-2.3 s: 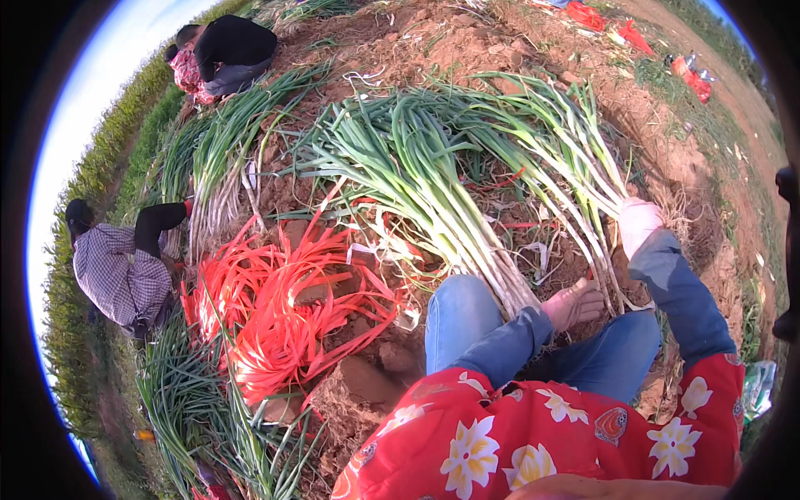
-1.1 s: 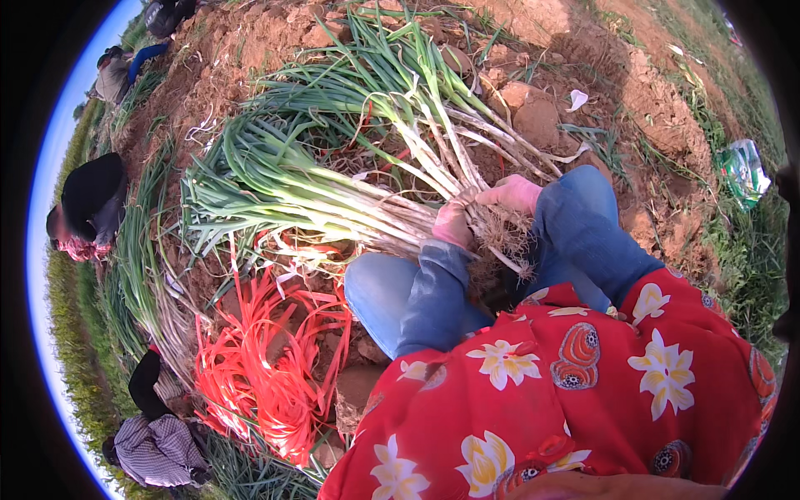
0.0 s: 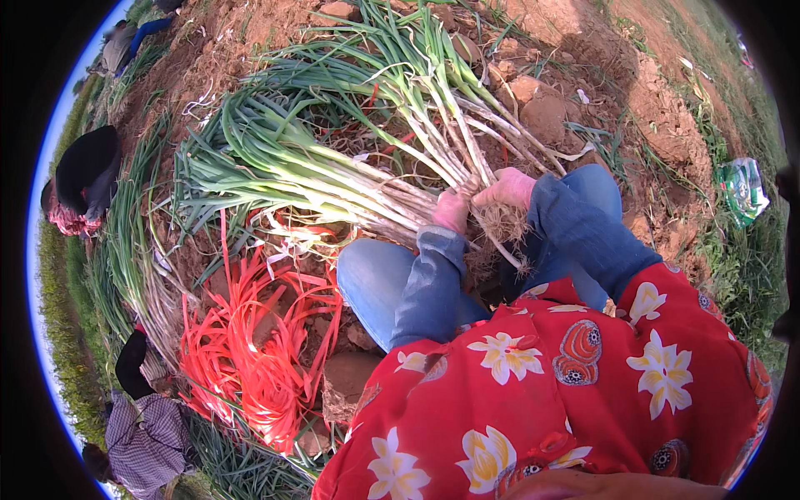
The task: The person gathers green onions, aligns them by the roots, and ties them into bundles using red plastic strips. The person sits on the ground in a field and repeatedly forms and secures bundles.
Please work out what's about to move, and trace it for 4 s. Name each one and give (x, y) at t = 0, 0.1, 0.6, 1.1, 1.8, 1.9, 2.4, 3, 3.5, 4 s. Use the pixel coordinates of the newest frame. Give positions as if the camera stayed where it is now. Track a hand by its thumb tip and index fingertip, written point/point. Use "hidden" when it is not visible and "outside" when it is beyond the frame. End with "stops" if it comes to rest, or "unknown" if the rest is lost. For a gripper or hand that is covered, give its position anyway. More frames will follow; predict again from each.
left hand: (476, 171)/(472, 185) (478, 170)/(475, 187) (470, 169)/(471, 173) (470, 164)/(475, 166) (481, 180)/(483, 178) (479, 180)/(484, 179) (485, 180)/(484, 182) (437, 127)/(467, 114) (442, 147)/(453, 146) (392, 100)/(418, 69)
right hand: (476, 203)/(482, 189) (480, 205)/(486, 193) (477, 196)/(481, 195) (499, 240)/(491, 229) (486, 232)/(488, 226) (489, 226)/(490, 226) (484, 231)/(478, 230) (510, 259)/(504, 252) (512, 268)/(508, 261) (535, 267)/(529, 263)

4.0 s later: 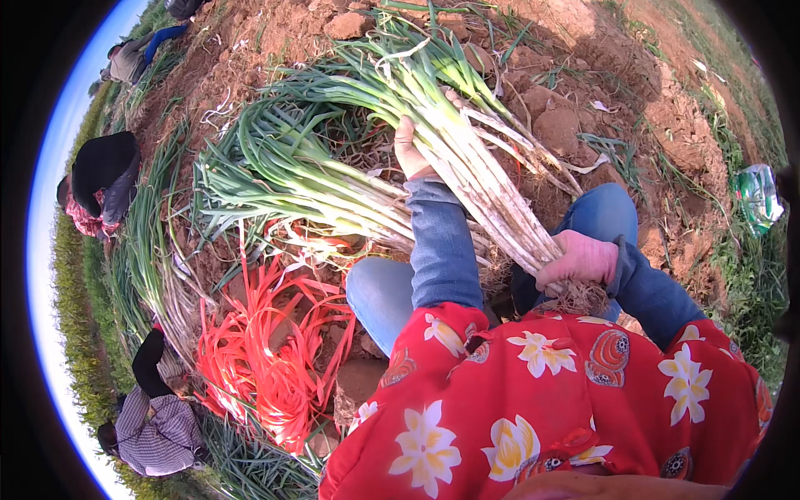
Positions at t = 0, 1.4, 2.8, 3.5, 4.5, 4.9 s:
handful of green onions: (440, 135) (344, 179) hidden hidden hidden hidden
left hand: (403, 119)/(427, 86) (409, 185)/(397, 184) (330, 167)/(327, 168) (379, 181)/(375, 181) (406, 180)/(396, 181) (389, 243)/(394, 233)
right hand: (542, 284)/(537, 279) (457, 259)/(466, 255) (448, 277)/(457, 216) (449, 279)/(458, 221) (446, 260)/(444, 209) (445, 257)/(441, 205)

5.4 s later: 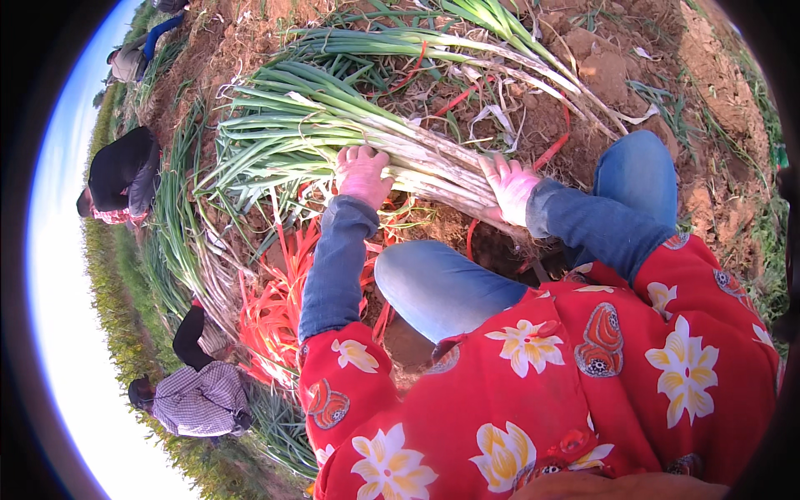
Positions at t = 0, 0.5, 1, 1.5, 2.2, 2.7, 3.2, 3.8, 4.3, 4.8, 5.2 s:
large bundle of green onions: (362, 140) (362, 144) (360, 142) (373, 150) (379, 151) (376, 150) (377, 153) (379, 149) (372, 153) (378, 145) (380, 144)
small bunch of green onions: (450, 49) (450, 49) (450, 49) (450, 49) (450, 49) (446, 38) (447, 66) (368, 20) (384, 111) (382, 116) hidden
left hand: (390, 180)/(385, 160) (388, 175)/(380, 156) (406, 154)/(391, 152) (439, 147)/(433, 133) (464, 152)/(453, 144) (468, 151)/(458, 142) (461, 146)/(451, 140) (438, 147)/(430, 123) (430, 163)/(435, 145) (467, 138)/(457, 126) (465, 145)/(451, 138)
right hand: (489, 211)/(484, 154) (489, 215)/(484, 154) (490, 211)/(485, 153) (489, 219)/(485, 164) (557, 83)/(557, 78) (551, 71)/(553, 64) (528, 124)/(521, 134) (429, 67)/(403, 64) (498, 185)/(505, 171) (500, 196)/(510, 177) (485, 201)/(481, 158)

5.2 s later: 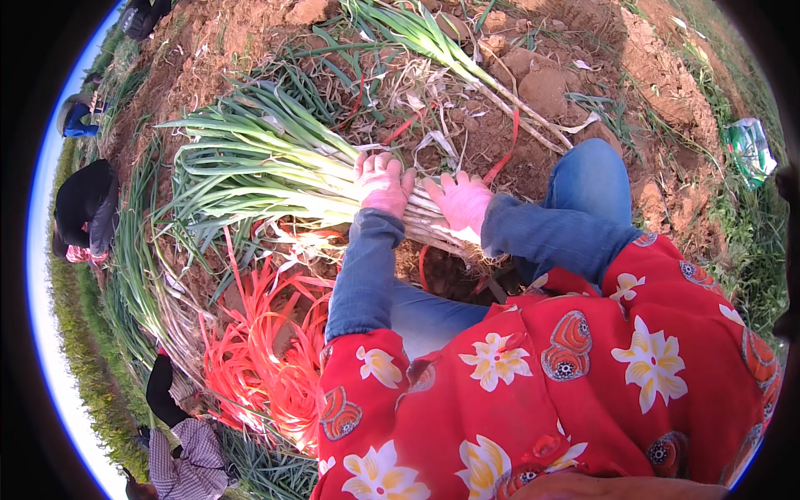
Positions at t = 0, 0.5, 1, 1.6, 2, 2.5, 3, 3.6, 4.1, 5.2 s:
large bundle of green onions: (331, 177) (335, 193) (328, 200) (331, 197) (326, 200) (320, 193) (322, 196) (327, 195) (327, 193) (331, 199)
left hand: (413, 173)/(399, 167) (325, 155)/(316, 159) (288, 152)/(277, 164) (320, 165)/(316, 165) (312, 174)/(314, 155) (385, 192)/(381, 176) (388, 187)/(384, 173) (393, 184)/(388, 171) (395, 181)/(389, 166) (399, 182)/(392, 174)
right hand: (436, 226)/(430, 184) (444, 252)/(434, 190) (451, 270)/(436, 204) (446, 268)/(435, 204) (447, 271)/(433, 208) (439, 240)/(437, 208) (451, 230)/(461, 211) (464, 229)/(466, 218) (469, 216)/(468, 207) (458, 226)/(464, 198)

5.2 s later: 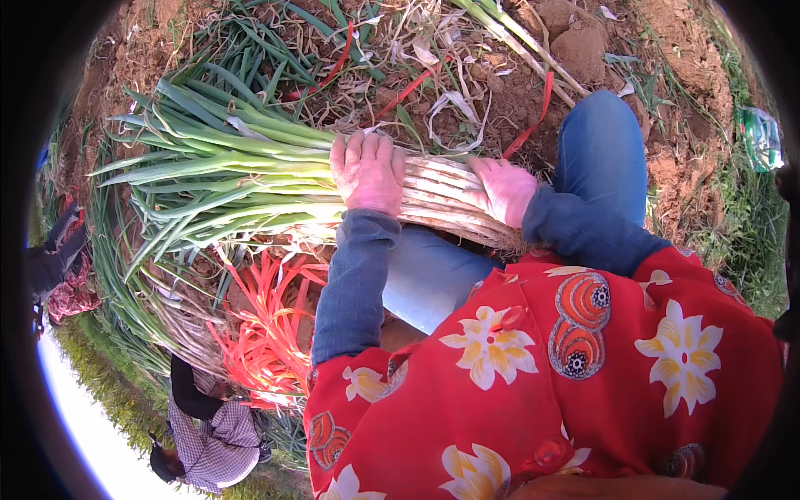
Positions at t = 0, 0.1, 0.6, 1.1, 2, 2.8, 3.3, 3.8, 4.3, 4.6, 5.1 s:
large bundle of green onions: (319, 177) (315, 179) (324, 182) (349, 187) (321, 186) (348, 183) (357, 180) (338, 187) (342, 194) (330, 205) (336, 243)
small bunch of green onions: (512, 35) (512, 35) (512, 35) (512, 35) (512, 35) (512, 35) (499, 9) (466, 6) outside outside (407, 27)
left hand: (398, 150)/(389, 140) (397, 148)/(388, 141) (396, 138)/(387, 136) (428, 142)/(416, 132) (325, 131)/(289, 145) (454, 152)/(444, 145) (428, 151)/(425, 152) (425, 154)/(417, 158) (432, 138)/(424, 142) (438, 124)/(429, 126) (464, 93)/(457, 91)
right hand: (467, 195)/(472, 159) (464, 212)/(470, 157) (461, 211)/(465, 153) (451, 206)/(457, 142) (446, 197)/(454, 131) (446, 199)/(447, 159) (538, 82)/(545, 73) (559, 121)/(565, 107) (621, 35)/(608, 34) (535, 86)/(525, 63) (497, 127)/(501, 110)

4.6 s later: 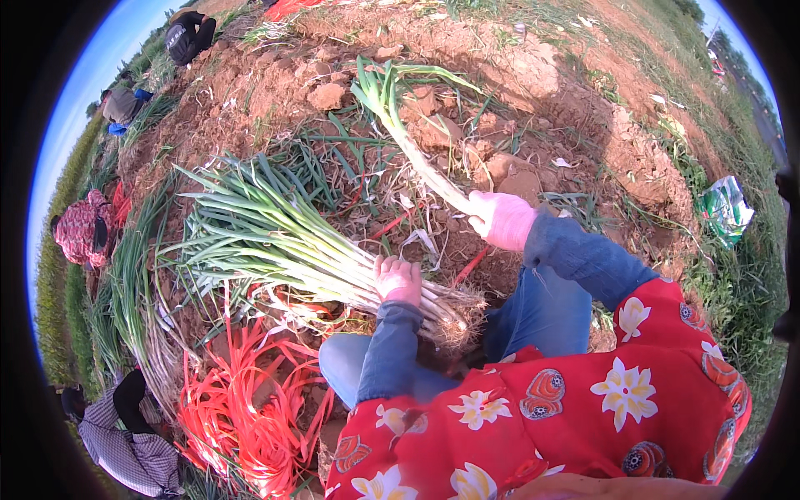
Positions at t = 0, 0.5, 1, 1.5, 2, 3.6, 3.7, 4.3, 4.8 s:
small bunch of green onions: (406, 144) (396, 181) (414, 168) (422, 187) (300, 224) hidden hidden hidden hidden
left hand: (416, 264)/(410, 266) (436, 239)/(433, 240) (445, 235)/(444, 244) (484, 244)/(491, 248) (290, 177)/(301, 170) (396, 281)/(390, 265) (395, 280)/(390, 265) (403, 282)/(399, 266) (414, 285)/(410, 266)
right hand: (473, 216)/(467, 203) (456, 260)/(462, 250) (481, 204)/(473, 217) (481, 258)/(474, 268) (451, 329)/(458, 304) (421, 331)/(412, 319) (427, 324)/(418, 312) (440, 315)/(434, 291) (450, 308)/(438, 283)

